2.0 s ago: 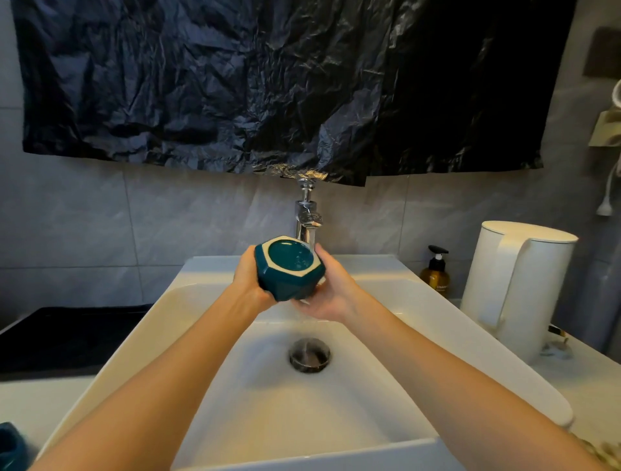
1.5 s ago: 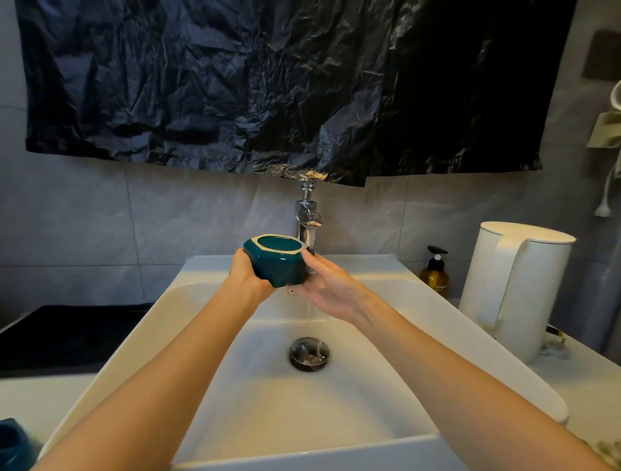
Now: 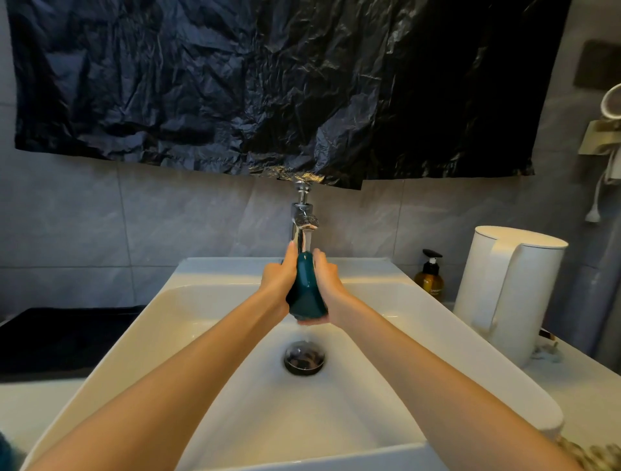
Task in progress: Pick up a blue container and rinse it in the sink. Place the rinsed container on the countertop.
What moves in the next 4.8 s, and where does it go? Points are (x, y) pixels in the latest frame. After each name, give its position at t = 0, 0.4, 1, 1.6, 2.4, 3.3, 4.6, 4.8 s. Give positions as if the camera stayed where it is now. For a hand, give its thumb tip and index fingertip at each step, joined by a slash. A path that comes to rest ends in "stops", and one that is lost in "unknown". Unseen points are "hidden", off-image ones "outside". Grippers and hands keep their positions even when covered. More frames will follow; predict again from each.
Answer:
teal faceted ceramic container: (306, 286) (276, 277) (284, 278) (304, 278) (304, 286) (346, 301) outside outside
left hand: (290, 244)/(305, 266) (259, 239)/(271, 259) (268, 242)/(284, 260) (299, 234)/(308, 257) (314, 249)/(312, 262) (324, 285)/(323, 283) (42, 294)/(62, 306) outside
right hand: (307, 249)/(302, 271) (287, 259)/(275, 263) (281, 257)/(273, 268) (336, 218)/(330, 193) (334, 221)/(324, 230) (340, 264)/(338, 285) (67, 381)/(94, 330) outside

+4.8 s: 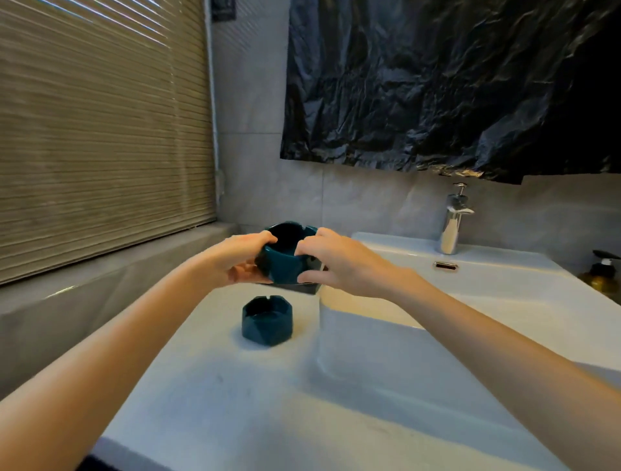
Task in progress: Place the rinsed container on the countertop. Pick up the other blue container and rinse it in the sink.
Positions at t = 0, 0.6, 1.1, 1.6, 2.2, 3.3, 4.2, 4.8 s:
teal faceted ceramic container: (288, 253) (162, 337) (150, 355) (153, 356) (155, 341) (155, 341) hidden hidden
teal faceted ceramic container: (267, 320) (267, 320) (267, 320) (267, 320) (271, 322) (334, 238) (460, 266) (450, 267)
left hand: (278, 240)/(280, 248) (155, 322)/(167, 310) (144, 337)/(156, 327) (152, 333)/(155, 317) (249, 308)/(241, 295) (322, 237)/(322, 206) (452, 278)/(469, 236) (443, 257)/(439, 244)
right hand: (296, 274)/(296, 261) (183, 352)/(183, 339) (170, 371)/(173, 358) (176, 361)/(174, 347) (286, 312)/(286, 312) (359, 238)/(343, 232) (475, 271)/(486, 249) (488, 246)/(487, 241)

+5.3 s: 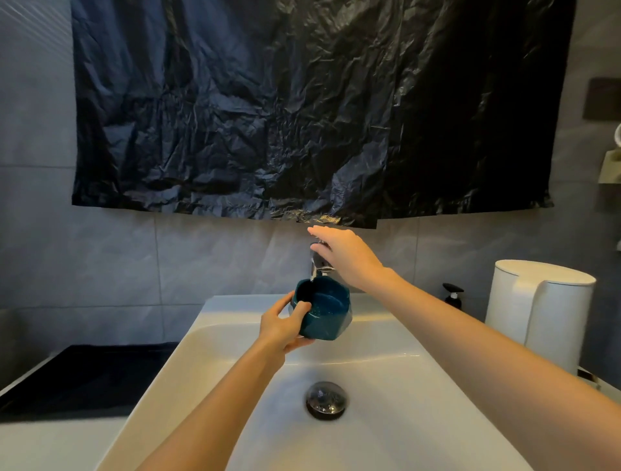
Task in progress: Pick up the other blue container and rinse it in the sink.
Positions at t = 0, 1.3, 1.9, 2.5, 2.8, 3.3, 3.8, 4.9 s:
teal faceted ceramic container: (321, 309) (313, 323) (318, 341) (311, 335) (311, 335) (318, 341) (312, 342) (316, 334)
left hand: (308, 303)/(300, 294) (297, 310)/(295, 296) (303, 321)/(308, 311) (300, 314)/(297, 298) (299, 314)/(296, 297) (302, 320)/(308, 308) (299, 322)/(302, 308) (307, 313)/(303, 294)
right hand: (315, 246)/(309, 224) (347, 333)/(322, 328) (313, 375)/(298, 336) (329, 364)/(311, 361) (325, 363)/(303, 352) (325, 371)/(295, 334) (316, 373)/(311, 369) (321, 344)/(323, 325)

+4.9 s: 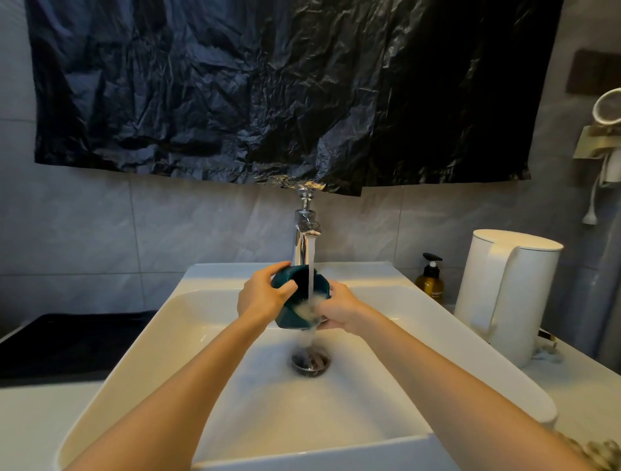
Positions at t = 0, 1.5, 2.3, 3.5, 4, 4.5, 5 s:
teal faceted ceramic container: (301, 297) (296, 312) (298, 306) (292, 308) (288, 315) (285, 304) (289, 302)
left hand: (291, 277)/(288, 259) (288, 284)/(293, 279) (287, 284)/(299, 266) (280, 284)/(287, 278) (280, 293)/(286, 289) (273, 281)/(272, 269) (277, 279)/(279, 264)
right hand: (305, 308)/(307, 291) (319, 303)/(302, 296) (314, 298)/(313, 307) (313, 305)/(299, 286) (306, 303)/(296, 300) (299, 314)/(286, 305) (301, 315)/(291, 304)

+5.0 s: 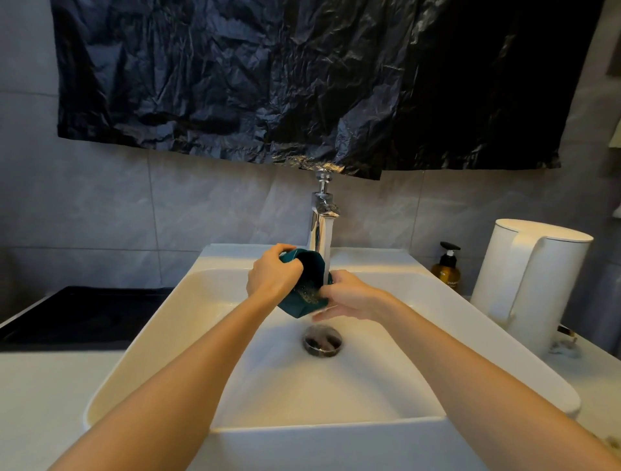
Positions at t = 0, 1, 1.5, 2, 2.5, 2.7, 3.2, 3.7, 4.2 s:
teal faceted ceramic container: (304, 284) (304, 289) (298, 290) (304, 292) (305, 287) (308, 293) (307, 301) (309, 302) (328, 315)
left hand: (293, 260)/(295, 246) (299, 268)/(304, 256) (297, 268)/(298, 257) (297, 276)/(301, 275) (296, 277)/(296, 259) (297, 272)/(304, 269) (300, 277)/(302, 278) (299, 280)/(300, 275) (330, 291)/(315, 283)
right hand: (315, 297)/(305, 286) (316, 278)/(326, 295) (315, 291)/(313, 298) (317, 296)/(309, 286) (313, 301)/(307, 293) (322, 291)/(317, 287) (313, 278)/(315, 291) (319, 299)/(309, 290) (333, 292)/(336, 296)

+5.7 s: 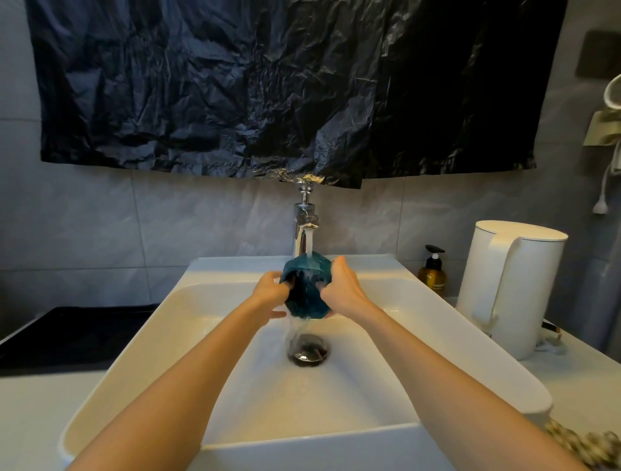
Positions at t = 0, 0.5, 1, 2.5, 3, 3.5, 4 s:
teal faceted ceramic container: (308, 286) (310, 276) (321, 285) (310, 289) (312, 288) (309, 287) (309, 284)
left hand: (292, 278)/(289, 278) (305, 257)/(311, 261) (317, 252)/(323, 264) (298, 249)/(312, 260) (307, 254)/(315, 264) (303, 252)/(314, 263) (298, 244)/(311, 261)
right hand: (320, 287)/(328, 273) (312, 291)/(322, 268) (316, 248)/(302, 281) (304, 250)/(301, 258) (303, 258)/(291, 277) (306, 254)/(305, 252) (304, 251)/(304, 245)

